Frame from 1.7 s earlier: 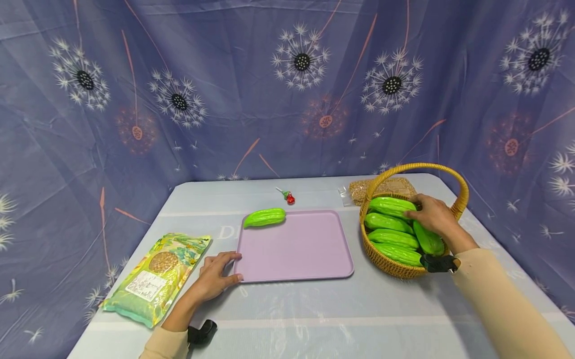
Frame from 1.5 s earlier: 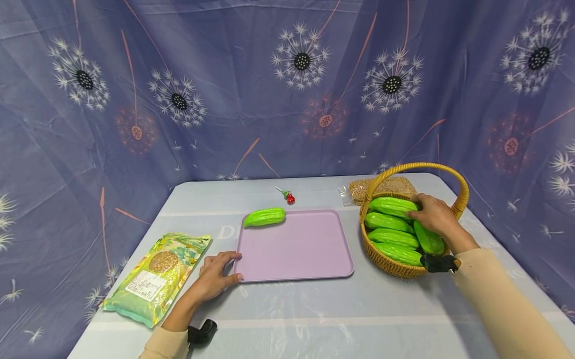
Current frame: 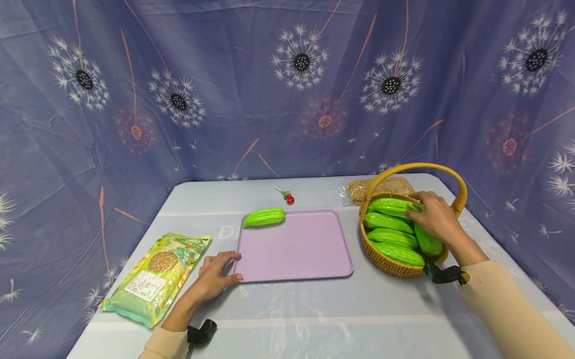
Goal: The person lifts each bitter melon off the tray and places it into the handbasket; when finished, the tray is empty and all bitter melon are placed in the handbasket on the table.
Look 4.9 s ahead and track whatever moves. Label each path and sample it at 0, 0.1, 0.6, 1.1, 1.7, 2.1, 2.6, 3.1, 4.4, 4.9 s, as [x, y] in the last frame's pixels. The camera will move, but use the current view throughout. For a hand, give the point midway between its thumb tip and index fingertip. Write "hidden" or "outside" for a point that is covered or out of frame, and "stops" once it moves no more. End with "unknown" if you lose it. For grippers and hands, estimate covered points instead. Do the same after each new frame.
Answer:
right hand: [410, 204] [410, 205] [403, 212] [379, 225] [342, 236] [320, 238] [300, 236] [287, 229] [276, 219] [275, 216]

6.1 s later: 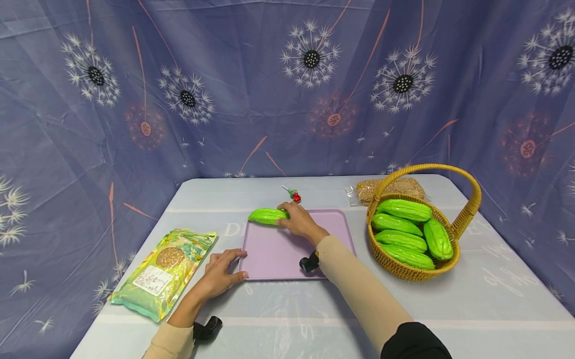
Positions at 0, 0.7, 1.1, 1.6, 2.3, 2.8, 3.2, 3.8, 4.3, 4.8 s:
green bitter melon: [270, 216] [272, 217] [276, 215] [285, 216] [312, 225] [343, 231] [374, 230] [403, 227] stops
right hand: [277, 216] [279, 215] [286, 215] [297, 215] [326, 226] [361, 233] [392, 233] [422, 232] [426, 228] [423, 225]

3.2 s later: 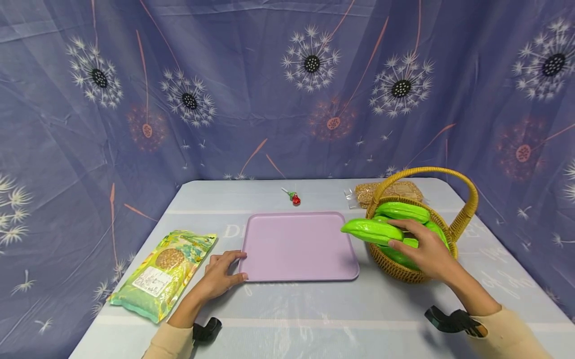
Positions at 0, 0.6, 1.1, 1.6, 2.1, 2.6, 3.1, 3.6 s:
green bitter melon: [373, 231] [401, 229] stops
right hand: [391, 234] [420, 233] [424, 230] [421, 227] [420, 227] [420, 227] stops

